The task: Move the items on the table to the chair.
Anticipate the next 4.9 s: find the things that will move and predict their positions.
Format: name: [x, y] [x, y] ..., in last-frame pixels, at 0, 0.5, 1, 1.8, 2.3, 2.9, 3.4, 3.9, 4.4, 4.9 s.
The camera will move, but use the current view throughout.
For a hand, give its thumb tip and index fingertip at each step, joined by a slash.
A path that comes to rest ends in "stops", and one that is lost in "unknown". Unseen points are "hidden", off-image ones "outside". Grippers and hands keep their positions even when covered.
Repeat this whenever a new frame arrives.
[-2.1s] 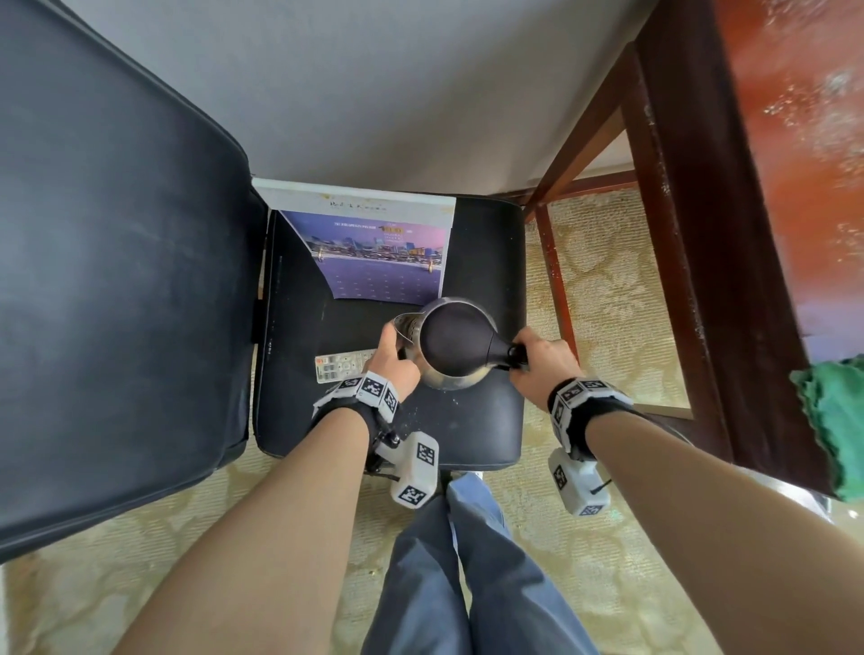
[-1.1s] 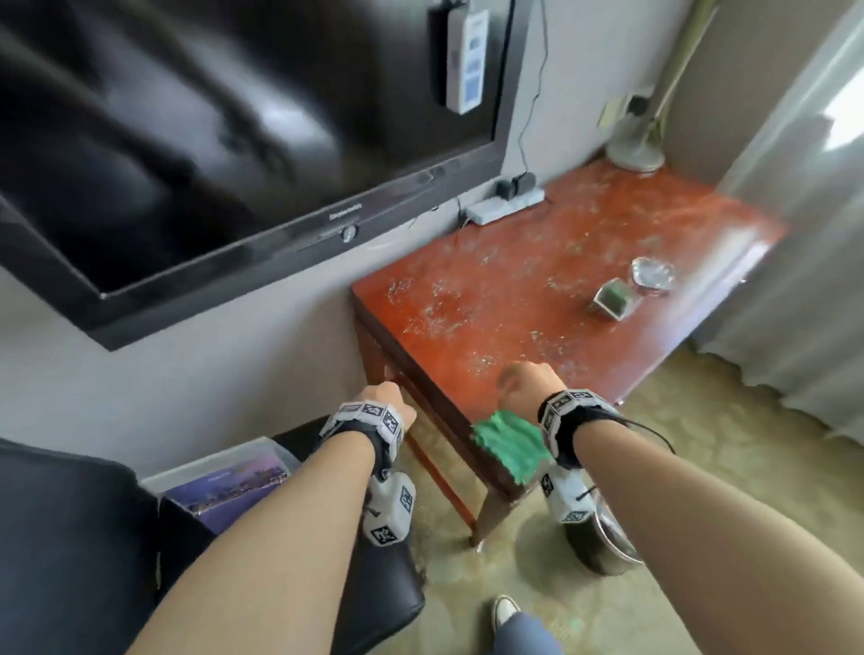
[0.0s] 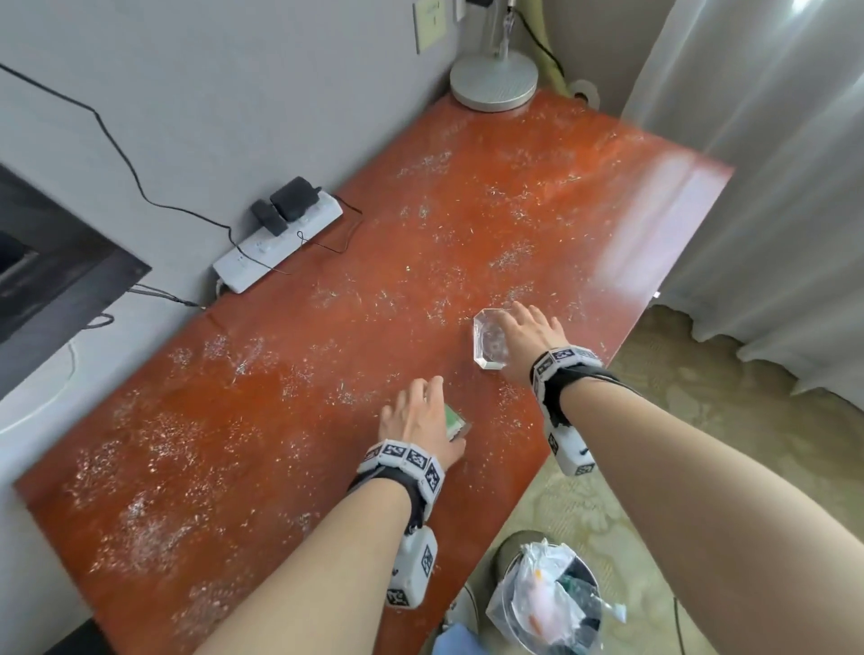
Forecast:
clear glass ashtray: [495, 339] [493, 344] [432, 303] outside outside outside outside outside outside outside
clear holder with green cards: [450, 423] [448, 424] [348, 371] outside outside outside outside outside outside outside
left hand: [464, 434]/[438, 373] [464, 434]/[432, 377] [369, 393]/[313, 317] outside outside outside outside outside outside outside
right hand: [512, 367]/[495, 312] [494, 375]/[493, 313] [421, 344]/[442, 279] outside outside outside outside outside outside outside

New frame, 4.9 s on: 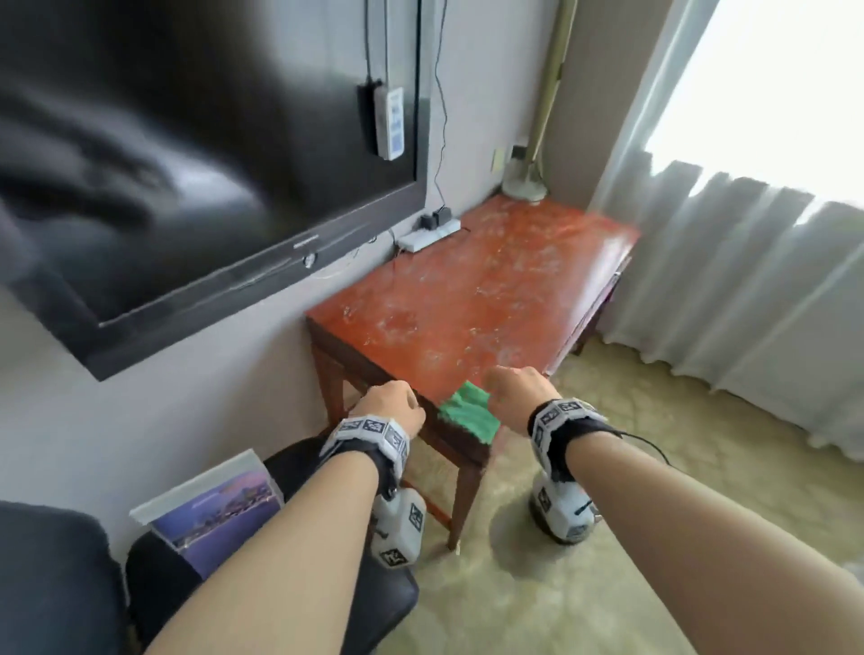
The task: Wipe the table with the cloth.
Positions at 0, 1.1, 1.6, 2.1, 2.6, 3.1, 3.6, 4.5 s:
green cloth: [470, 411] [471, 406] [470, 410] [516, 343] [651, 314] [753, 285] [712, 240] [587, 190]
left hand: [413, 408]/[417, 415] [457, 439]/[468, 419] [457, 431]/[461, 423] [508, 343]/[503, 341] [640, 308]/[639, 305] [744, 279]/[742, 277] [710, 228]/[708, 222] [582, 213]/[575, 212]
right hand: [495, 398]/[484, 387] [495, 422]/[486, 408] [486, 447]/[474, 419] [528, 340]/[523, 338] [657, 305]/[653, 300] [758, 279]/[748, 276] [709, 239]/[704, 238] [597, 191]/[591, 195]

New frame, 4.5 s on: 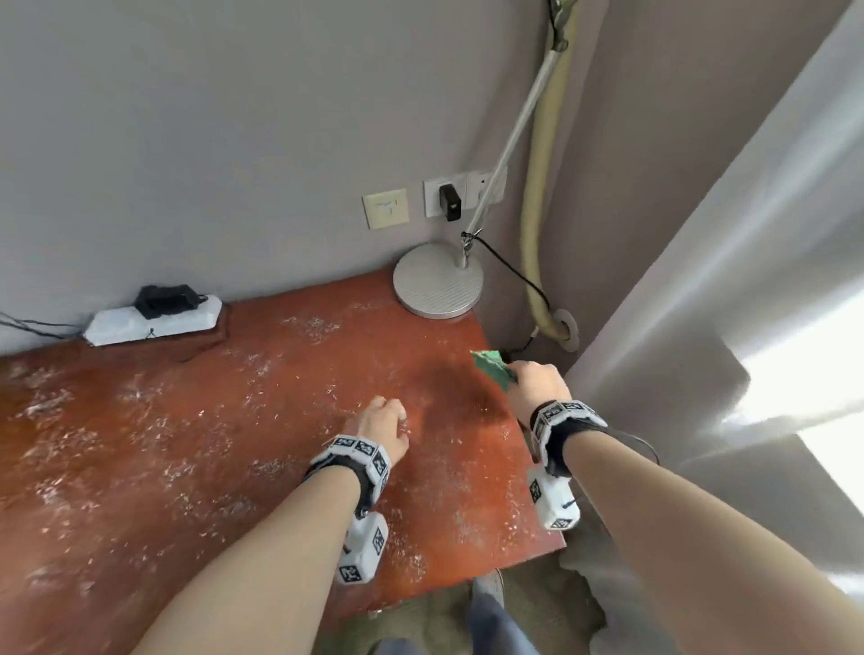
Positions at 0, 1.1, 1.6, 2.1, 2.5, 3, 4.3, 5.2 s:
green cloth: [495, 367] [447, 339] [404, 345] [388, 323] [363, 310] [358, 294] [308, 338] [474, 361]
left hand: [407, 430]/[405, 414] [368, 391]/[362, 361] [352, 390]/[351, 363] [327, 388]/[319, 355] [317, 379]/[321, 353] [285, 380]/[282, 346] [266, 400]/[259, 359] [317, 443]/[307, 397]
right hand: [510, 385]/[503, 381] [457, 363]/[436, 325] [407, 363]/[392, 333] [383, 337]/[385, 309] [358, 327]/[351, 299] [340, 311]/[344, 284] [295, 365]/[288, 334] [453, 380]/[456, 348]

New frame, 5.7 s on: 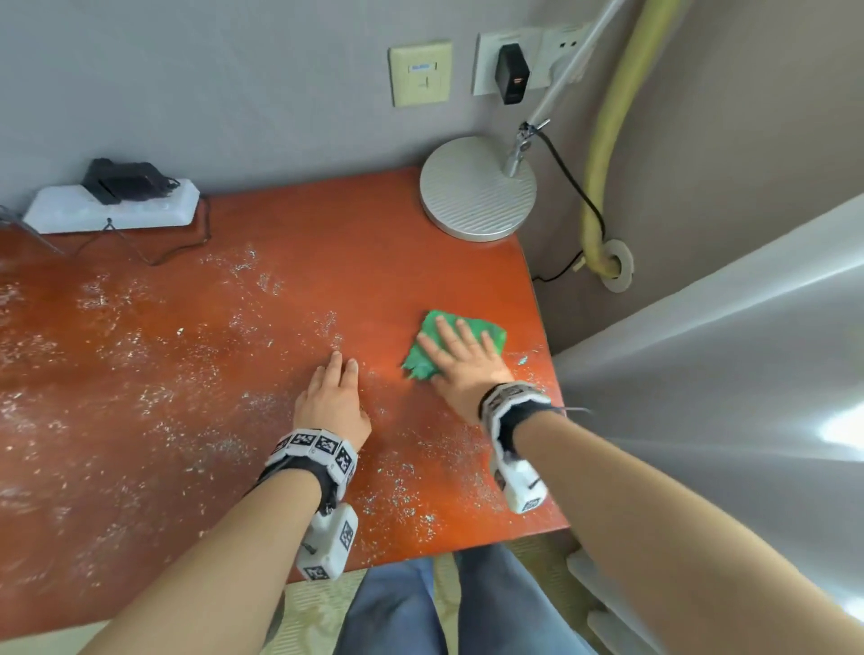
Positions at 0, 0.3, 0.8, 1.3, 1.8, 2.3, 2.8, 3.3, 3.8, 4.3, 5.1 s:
green cloth: [454, 346] [519, 331] [536, 357] [510, 412] [435, 491] [440, 523] [565, 461] [558, 443] [518, 494] [475, 528] [474, 499]
left hand: [358, 407]/[349, 354] [381, 428]/[369, 371] [385, 464]/[377, 405] [363, 506]/[368, 442] [350, 529]/[362, 464] [351, 535]/[362, 468] [365, 541]/[364, 473] [365, 545]/[361, 475] [367, 554]/[366, 482] [368, 554]/[364, 481] [344, 553]/[353, 483]
right hand: [436, 376]/[420, 333] [483, 357]/[487, 313] [514, 388]/[507, 345] [482, 447]/[477, 397] [412, 531]/[398, 477] [402, 574]/[401, 506] [508, 477]/[530, 428] [521, 475]/[527, 420] [483, 538]/[481, 476] [436, 602]/[435, 516] [445, 544]/[440, 481]

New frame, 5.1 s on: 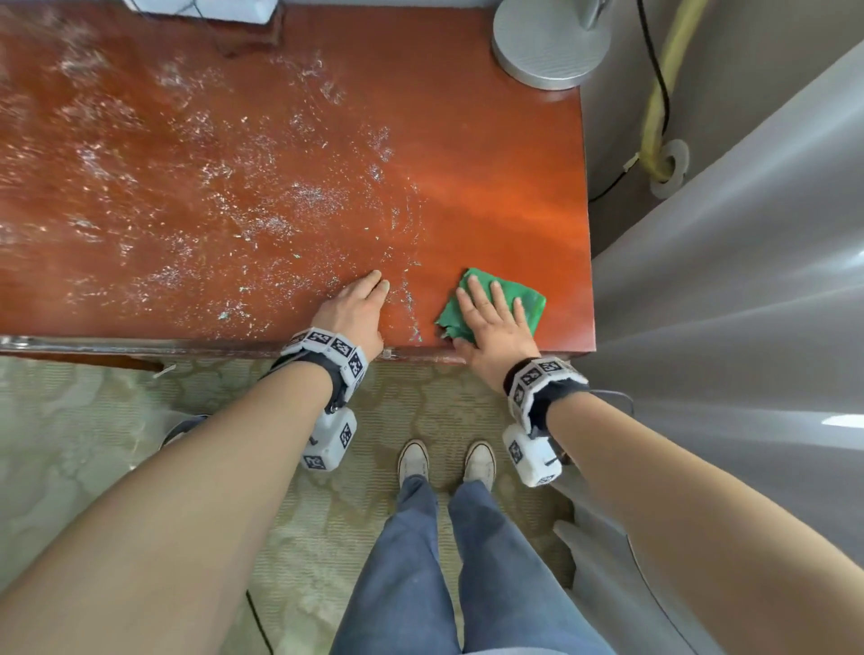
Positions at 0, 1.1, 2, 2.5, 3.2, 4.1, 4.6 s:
green cloth: [491, 307] [456, 266] [451, 213] [412, 176] [380, 123] [346, 57] [326, 7]
left hand: [367, 325]/[385, 271] [489, 316]/[473, 261] [488, 238]/[463, 206] [461, 209]/[425, 171] [417, 152]/[398, 119] [377, 93]/[367, 57] [361, 35]/[348, 4]
right hand: [456, 340]/[463, 288] [526, 266]/[538, 221] [526, 219]/[528, 176] [483, 193]/[488, 150] [438, 146]/[441, 105] [395, 110]/[402, 68] [393, 97]/[399, 55]

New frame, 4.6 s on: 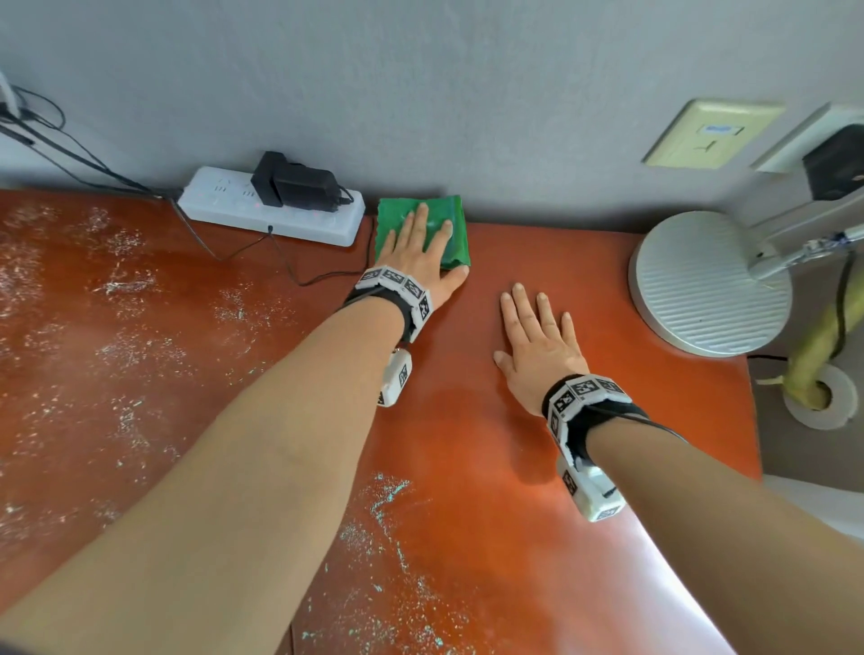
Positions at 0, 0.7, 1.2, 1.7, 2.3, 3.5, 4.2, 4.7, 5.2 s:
green cloth: [421, 231] [386, 310] [421, 222] [330, 294] [445, 417] outside outside outside outside
left hand: [463, 268]/[445, 221] [442, 355]/[410, 296] [470, 248]/[439, 208] [380, 329]/[348, 280] [479, 477]/[468, 407] outside outside outside outside
right hand: [499, 348]/[509, 294] [499, 349]/[508, 295] [500, 349]/[512, 293] [500, 355]/[511, 299] [563, 465]/[565, 409] outside/[604, 602] outside/[619, 636] outside/[650, 647] outside/[661, 639]

